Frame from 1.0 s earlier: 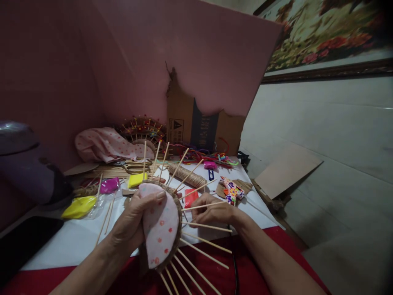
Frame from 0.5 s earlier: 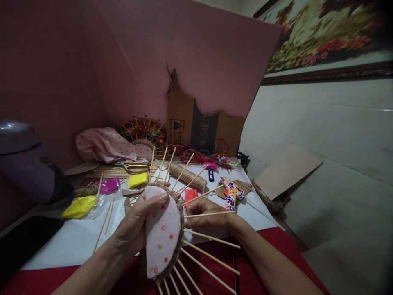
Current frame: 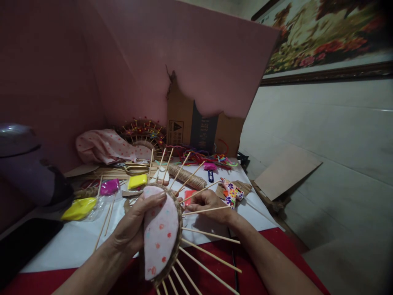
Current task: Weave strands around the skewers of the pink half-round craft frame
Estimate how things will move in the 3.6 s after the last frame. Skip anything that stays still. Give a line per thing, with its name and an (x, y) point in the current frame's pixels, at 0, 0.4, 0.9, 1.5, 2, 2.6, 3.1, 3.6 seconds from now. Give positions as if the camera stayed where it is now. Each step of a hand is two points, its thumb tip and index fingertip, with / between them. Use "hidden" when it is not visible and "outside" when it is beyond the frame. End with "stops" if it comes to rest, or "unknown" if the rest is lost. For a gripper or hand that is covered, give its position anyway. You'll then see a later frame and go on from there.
pink dotted half-round frame with bare skewers: (165, 230) (163, 228) (161, 221) (157, 214) (157, 213) (153, 212) (167, 217) (168, 221)
left hand: (166, 197)/(165, 193) (164, 197)/(162, 194) (160, 192)/(159, 189) (157, 188)/(152, 186) (157, 187)/(152, 184) (149, 185)/(145, 181) (159, 189)/(158, 189) (165, 202)/(163, 196)
right hand: (187, 209)/(196, 212) (189, 206)/(196, 210) (188, 218)/(196, 218) (205, 199)/(209, 203) (206, 202)/(208, 205) (197, 205)/(205, 210) (180, 236)/(180, 241) (182, 230)/(183, 238)

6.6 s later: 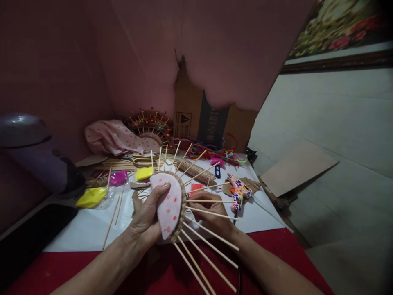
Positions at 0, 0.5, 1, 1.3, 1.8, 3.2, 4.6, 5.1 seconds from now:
left hand: (172, 188)/(168, 181) (169, 186)/(146, 186) (174, 191)/(163, 184) (178, 194)/(174, 187) (177, 194)/(167, 185) (180, 191)/(168, 183) (177, 193)/(161, 184) (178, 194)/(170, 182)

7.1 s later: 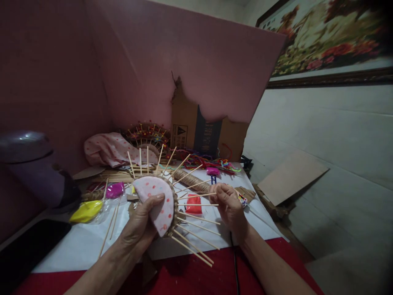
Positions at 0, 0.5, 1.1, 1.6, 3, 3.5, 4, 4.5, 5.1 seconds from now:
pink dotted half-round frame with bare skewers: (159, 202) (155, 199) (155, 200) (152, 197) (166, 200) (167, 199) (164, 183) (184, 178) (208, 171)
left hand: (165, 199)/(163, 194) (161, 196)/(159, 193) (161, 197)/(161, 192) (157, 194)/(156, 190) (169, 196)/(155, 189) (168, 193)/(159, 189) (169, 180)/(167, 177) (191, 174)/(193, 177) (152, 129)/(150, 128)
right hand: (217, 187)/(219, 200) (213, 193)/(217, 204) (208, 198)/(214, 206) (208, 198)/(215, 208) (182, 230)/(183, 233) (181, 234)/(174, 229) (183, 210)/(180, 199) (202, 193)/(202, 193) (221, 182)/(225, 194)

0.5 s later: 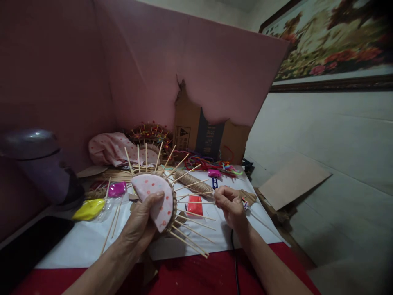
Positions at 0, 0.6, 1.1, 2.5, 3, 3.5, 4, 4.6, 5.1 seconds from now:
pink dotted half-round frame with bare skewers: (158, 198) (158, 200) (154, 196) (169, 200) (169, 199) (167, 183) (187, 179) (210, 173) (214, 168)
left hand: (164, 196)/(162, 193) (164, 197)/(163, 192) (159, 194)/(159, 190) (172, 196)/(157, 189) (170, 193)/(161, 189) (172, 180)/(170, 178) (194, 175)/(196, 178) (155, 130)/(154, 129) (156, 130)/(153, 125)
right hand: (215, 194)/(219, 206) (210, 199)/(216, 208) (210, 200)/(217, 210) (183, 231)/(185, 234) (182, 235)/(175, 229) (185, 211)/(182, 200) (204, 194)/(204, 194) (223, 184)/(227, 196) unknown

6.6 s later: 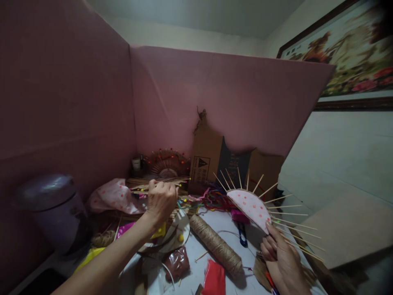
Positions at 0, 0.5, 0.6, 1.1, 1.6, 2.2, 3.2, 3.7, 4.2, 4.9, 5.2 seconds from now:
left hand: (178, 188)/(174, 193) (180, 192)/(174, 191) (181, 192)/(174, 190) (180, 195)/(175, 191) (180, 195)/(176, 193) (181, 195)/(175, 193) (180, 196)/(174, 195) (179, 196)/(175, 195) (179, 197)/(175, 196) (182, 205)/(177, 196) (170, 206)/(176, 199)
right hand: (265, 223)/(276, 238) (264, 222)/(274, 236) (265, 221)/(274, 236) (264, 224)/(278, 240) (269, 222)/(283, 243) (269, 219)/(284, 241) (268, 222)/(281, 243) stops

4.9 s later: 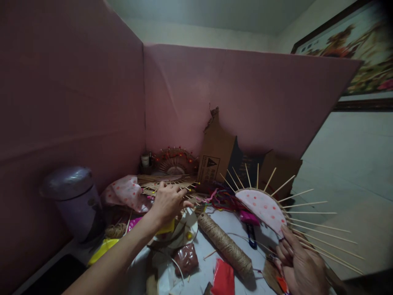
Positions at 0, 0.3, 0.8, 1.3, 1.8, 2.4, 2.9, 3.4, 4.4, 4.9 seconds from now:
half-round skewer fan with colorful beads: (170, 187) (170, 187) (170, 186) (170, 186) (170, 184) (170, 187) (170, 177) (168, 174) (168, 173) (166, 169)
left hand: (191, 202)/(186, 193) (179, 203)/(184, 196) (174, 208)/(182, 206) (175, 209)/(181, 207) (175, 207)/(182, 203) (177, 197)/(180, 197) (170, 164)/(171, 162) (169, 165)/(167, 159) (179, 185)/(180, 177) (176, 179)/(177, 172)

